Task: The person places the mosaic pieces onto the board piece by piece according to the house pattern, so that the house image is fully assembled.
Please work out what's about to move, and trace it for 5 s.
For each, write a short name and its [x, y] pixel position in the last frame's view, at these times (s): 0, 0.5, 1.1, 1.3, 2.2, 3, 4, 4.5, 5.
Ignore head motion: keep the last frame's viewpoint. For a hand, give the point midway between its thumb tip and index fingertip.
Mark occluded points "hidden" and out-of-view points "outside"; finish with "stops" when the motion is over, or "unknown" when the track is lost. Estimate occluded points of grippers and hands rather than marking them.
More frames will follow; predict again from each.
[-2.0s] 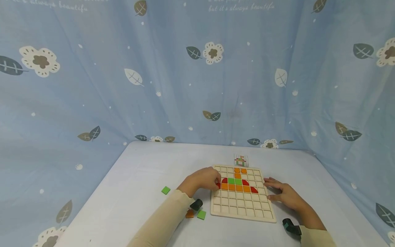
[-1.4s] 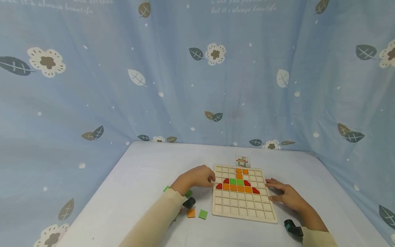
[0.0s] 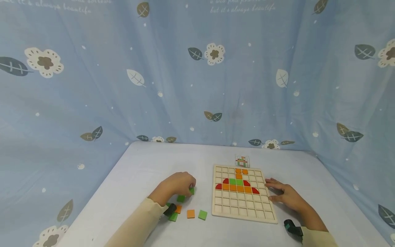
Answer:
green square mosaic piece: [192, 191] [194, 191] [205, 188] [211, 188] [227, 189] [241, 194] [250, 196] stops
left hand: [190, 195] [192, 195] [203, 192] [209, 192] [226, 193] [240, 198] [253, 200] [249, 203] [247, 202]

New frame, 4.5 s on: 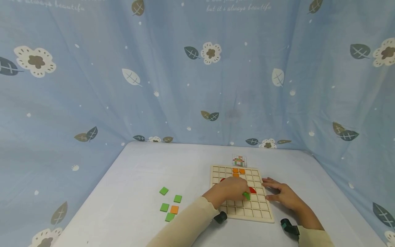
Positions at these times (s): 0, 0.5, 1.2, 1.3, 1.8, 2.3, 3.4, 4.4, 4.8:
green square mosaic piece: [200, 215] [200, 215] [200, 215] [200, 215] [200, 215] [200, 215] [200, 215] [213, 209] [219, 207]
left hand: [246, 203] [244, 202] [235, 197] [231, 197] [217, 198] [210, 204] [197, 220] [212, 213] [214, 212]

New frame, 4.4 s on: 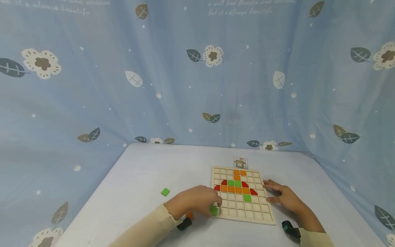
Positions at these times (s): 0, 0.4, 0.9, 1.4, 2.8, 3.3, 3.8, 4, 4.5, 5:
green square mosaic piece: [214, 211] [220, 208] [233, 204] [245, 204] [250, 203] [250, 204] stops
left hand: [213, 214] [216, 213] [232, 207] [244, 209] [253, 212] [252, 212] [240, 206] [234, 205] [218, 202] [202, 199]

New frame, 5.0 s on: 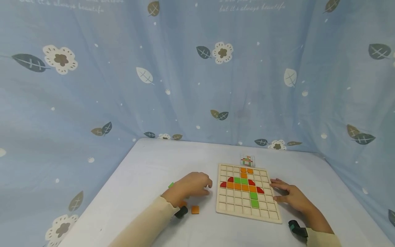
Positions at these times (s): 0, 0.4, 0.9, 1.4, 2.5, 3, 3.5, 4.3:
green square mosaic piece: [186, 194] [186, 194] [186, 194] [187, 194] [193, 190] [206, 190] [222, 189] [244, 200]
left hand: [208, 194] [200, 194] [190, 196] [186, 199] [193, 194] [206, 194] [222, 194] [245, 206]

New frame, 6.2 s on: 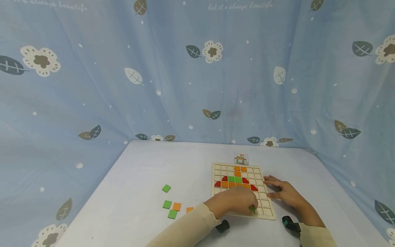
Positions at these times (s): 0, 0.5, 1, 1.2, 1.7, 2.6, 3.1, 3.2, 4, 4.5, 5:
green square mosaic piece: [166, 188] [166, 188] [166, 188] [166, 188] [166, 188] [167, 188] [167, 188] [166, 188] [170, 187] [180, 184] [192, 185]
left hand: [255, 216] [253, 216] [235, 208] [229, 206] [211, 201] [183, 193] [167, 193] [165, 194] [167, 192] [179, 188] [191, 190]

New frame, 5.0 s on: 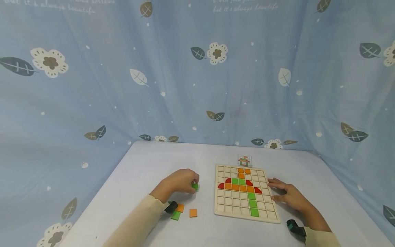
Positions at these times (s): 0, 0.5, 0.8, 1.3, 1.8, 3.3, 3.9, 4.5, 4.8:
green square mosaic piece: [195, 186] [208, 188] [214, 190] [221, 191] [225, 191] [228, 193] stops
left hand: [194, 191] [206, 192] [212, 193] [219, 194] [224, 195] [226, 197] [205, 195] [189, 198] [181, 201]

